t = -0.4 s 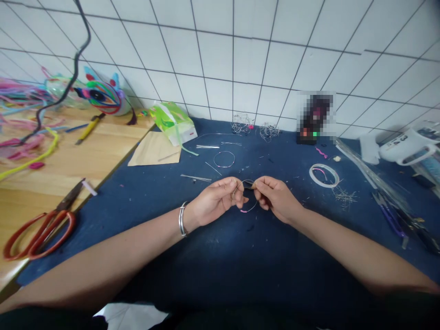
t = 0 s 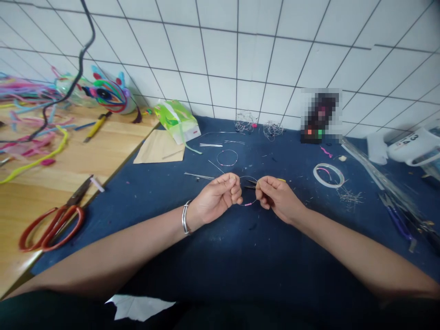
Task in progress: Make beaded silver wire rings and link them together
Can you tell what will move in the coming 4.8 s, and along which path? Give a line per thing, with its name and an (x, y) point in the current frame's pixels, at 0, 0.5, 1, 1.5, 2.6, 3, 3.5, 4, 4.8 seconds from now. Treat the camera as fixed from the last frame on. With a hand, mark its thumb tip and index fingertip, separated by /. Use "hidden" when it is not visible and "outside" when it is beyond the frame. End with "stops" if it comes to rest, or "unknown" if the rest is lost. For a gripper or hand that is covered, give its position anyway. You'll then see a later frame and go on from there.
silver wire ring with pink beads: (247, 191) (247, 194) (249, 197) (248, 196) (249, 199) (249, 198) (252, 204) (246, 205) (243, 194)
left hand: (236, 179)/(236, 187) (240, 181)/(239, 187) (241, 184)/(241, 192) (242, 185)/(242, 192) (243, 187)/(242, 194) (242, 187)/(243, 193) (246, 195)/(247, 202) (245, 192)/(243, 201) (239, 182)/(242, 189)
right hand: (260, 183)/(259, 190) (267, 179)/(261, 184) (314, 144)/(315, 150) (311, 145)/(314, 151) (311, 147)/(315, 153) (311, 144)/(314, 149) (255, 202)/(252, 194) (252, 198)/(249, 205) (255, 186)/(248, 191)

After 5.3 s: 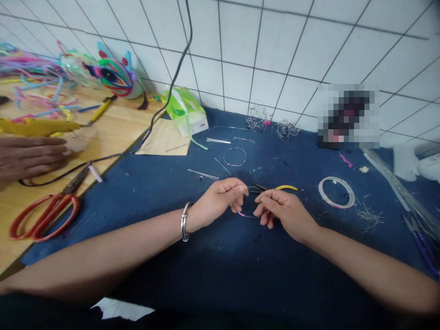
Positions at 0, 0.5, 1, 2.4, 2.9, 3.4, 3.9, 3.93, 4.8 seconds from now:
silver wire ring with pink beads: (250, 202) (252, 197) (251, 196) (255, 212) (257, 200) (255, 199) (258, 213) (259, 212) (255, 214)
left hand: (246, 187)/(248, 194) (244, 187)/(244, 193) (239, 183)/(244, 189) (250, 201)/(251, 208) (248, 196)/(255, 197) (245, 191)/(248, 196) (252, 201)/(255, 207) stops
right hand: (263, 198)/(256, 202) (267, 194)/(262, 197) (264, 197)/(260, 201) (265, 200)/(265, 206) (269, 192)/(266, 197) (268, 195)/(266, 200) (268, 201)/(262, 205) stops

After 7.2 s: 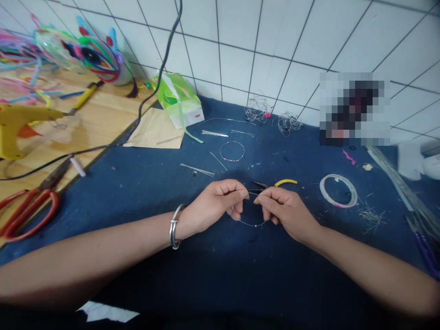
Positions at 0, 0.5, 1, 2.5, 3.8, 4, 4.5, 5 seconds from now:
silver wire ring with pink beads: (252, 210) (250, 216) (252, 219) (250, 223) (248, 211) (247, 210) (251, 218) (252, 220)
left hand: (248, 193)/(249, 199) (250, 196)/(250, 203) (252, 198)/(253, 206) (250, 201)/(249, 209) (242, 197)/(244, 202) (243, 198)/(244, 202) (248, 204)/(248, 211) (249, 206)/(251, 211)
right hand: (261, 198)/(257, 205) (258, 200)/(255, 207) (260, 202)/(259, 209) (260, 208)/(262, 211) (260, 203)/(259, 207) (260, 202)/(259, 206) (260, 205)/(258, 209) (263, 207)/(263, 212)

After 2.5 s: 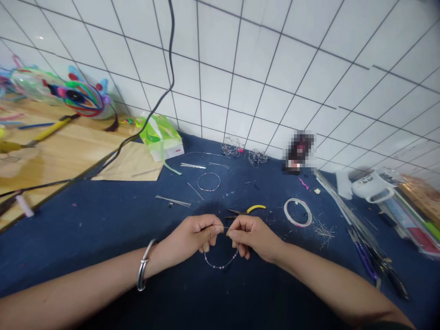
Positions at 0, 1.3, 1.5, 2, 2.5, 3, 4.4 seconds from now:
silver wire ring with pink beads: (221, 249) (219, 238) (218, 237) (222, 244) (223, 246) (223, 240) (225, 251)

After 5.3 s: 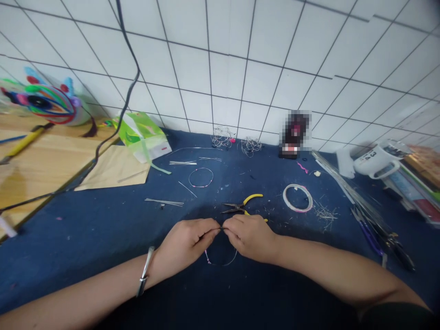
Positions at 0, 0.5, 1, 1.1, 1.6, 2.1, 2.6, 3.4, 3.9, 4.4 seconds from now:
silver wire ring with pink beads: (221, 247) (222, 246) (220, 246) (220, 246) (225, 223) (220, 220) (221, 232) (222, 232) (221, 230) (221, 228)
left hand: (216, 231)/(219, 237) (217, 231)/(224, 228) (215, 232)/(224, 233) (216, 232)/(225, 233) (214, 225)/(219, 215) (209, 215)/(213, 213) (214, 221)/(221, 221) stops
right hand: (228, 231)/(227, 231) (231, 228)/(228, 228) (232, 232)/(231, 232) (233, 232)/(231, 233) (235, 214)/(232, 211) (233, 218)/(230, 213) (225, 219)/(225, 218) (229, 218)/(226, 219) stops

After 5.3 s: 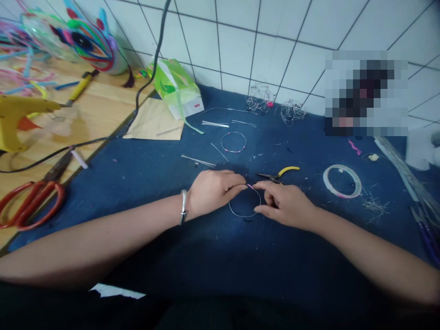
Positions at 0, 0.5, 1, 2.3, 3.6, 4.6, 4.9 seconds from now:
silver wire ring with pink beads: (245, 202) (242, 202) (242, 200) (239, 197) (225, 193) (194, 186) (178, 178)
left hand: (244, 186)/(247, 185) (246, 187)/(245, 186) (236, 204)/(242, 181) (234, 213)/(239, 183) (233, 212)/(245, 187) (193, 196)/(212, 185) (169, 168)/(180, 160)
right hand: (258, 207)/(254, 188) (255, 211)/(252, 187) (254, 214)/(250, 182) (252, 208)/(251, 184) (259, 199)/(252, 185) stops

